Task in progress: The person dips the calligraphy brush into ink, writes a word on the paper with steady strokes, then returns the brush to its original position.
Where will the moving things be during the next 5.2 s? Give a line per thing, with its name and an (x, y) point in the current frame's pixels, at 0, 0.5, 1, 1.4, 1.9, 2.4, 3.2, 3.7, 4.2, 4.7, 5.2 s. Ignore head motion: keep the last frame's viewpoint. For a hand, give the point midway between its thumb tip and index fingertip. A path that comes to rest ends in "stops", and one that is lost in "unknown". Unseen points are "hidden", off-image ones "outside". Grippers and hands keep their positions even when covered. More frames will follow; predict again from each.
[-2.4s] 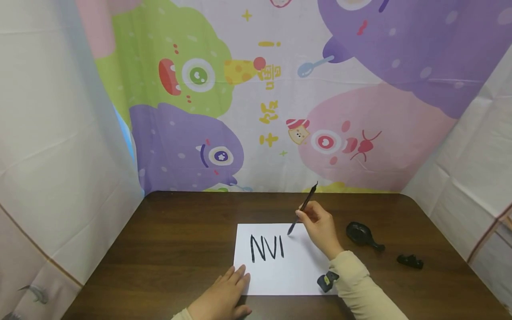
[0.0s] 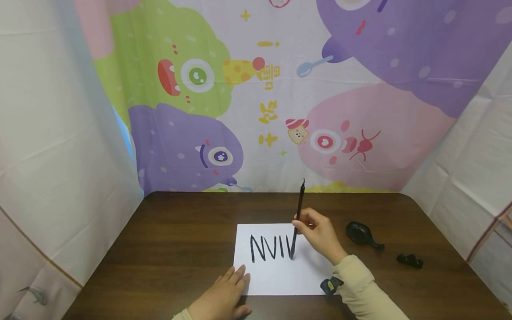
black calligraphy brush: (298, 219) (305, 211) (305, 206) (304, 208) (305, 209) (307, 211) (307, 215) (301, 218) (296, 220) (301, 217) (314, 209)
right hand: (290, 219) (295, 211) (296, 207) (295, 208) (296, 210) (297, 211) (298, 215) (292, 219) (288, 221) (292, 217) (303, 210)

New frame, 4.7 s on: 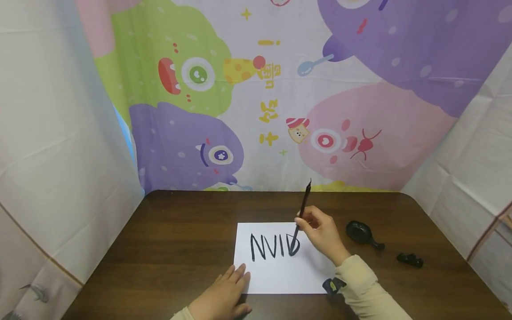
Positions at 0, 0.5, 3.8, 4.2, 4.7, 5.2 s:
black calligraphy brush: (302, 216) (314, 208) (319, 217) (319, 217) (327, 211) (333, 206)
right hand: (293, 216) (304, 209) (309, 216) (310, 217) (316, 210) (322, 207)

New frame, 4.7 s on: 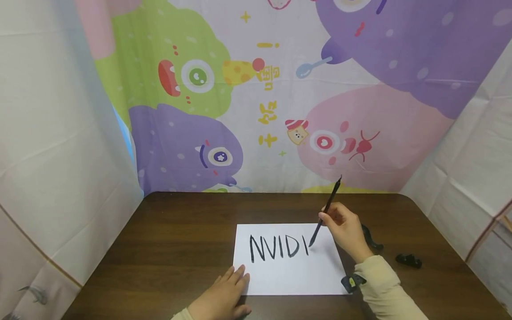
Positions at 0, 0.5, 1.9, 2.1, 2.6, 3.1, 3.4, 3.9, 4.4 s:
black calligraphy brush: (326, 212) (332, 207) (326, 215) (326, 217) (324, 218) (334, 206) (334, 206) (332, 210) (335, 213)

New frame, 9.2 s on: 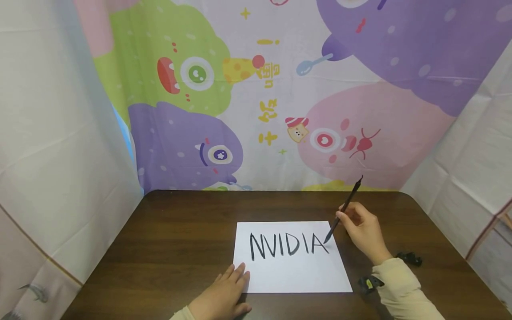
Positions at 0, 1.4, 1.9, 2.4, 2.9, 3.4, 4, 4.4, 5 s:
black calligraphy brush: (343, 210) (384, 191) (396, 194) (399, 208) (406, 221) (409, 232) (407, 236) (406, 240) (404, 242)
right hand: (332, 210) (372, 189) (384, 189) (390, 198) (395, 209) (398, 218) (396, 222) (396, 224) (395, 227)

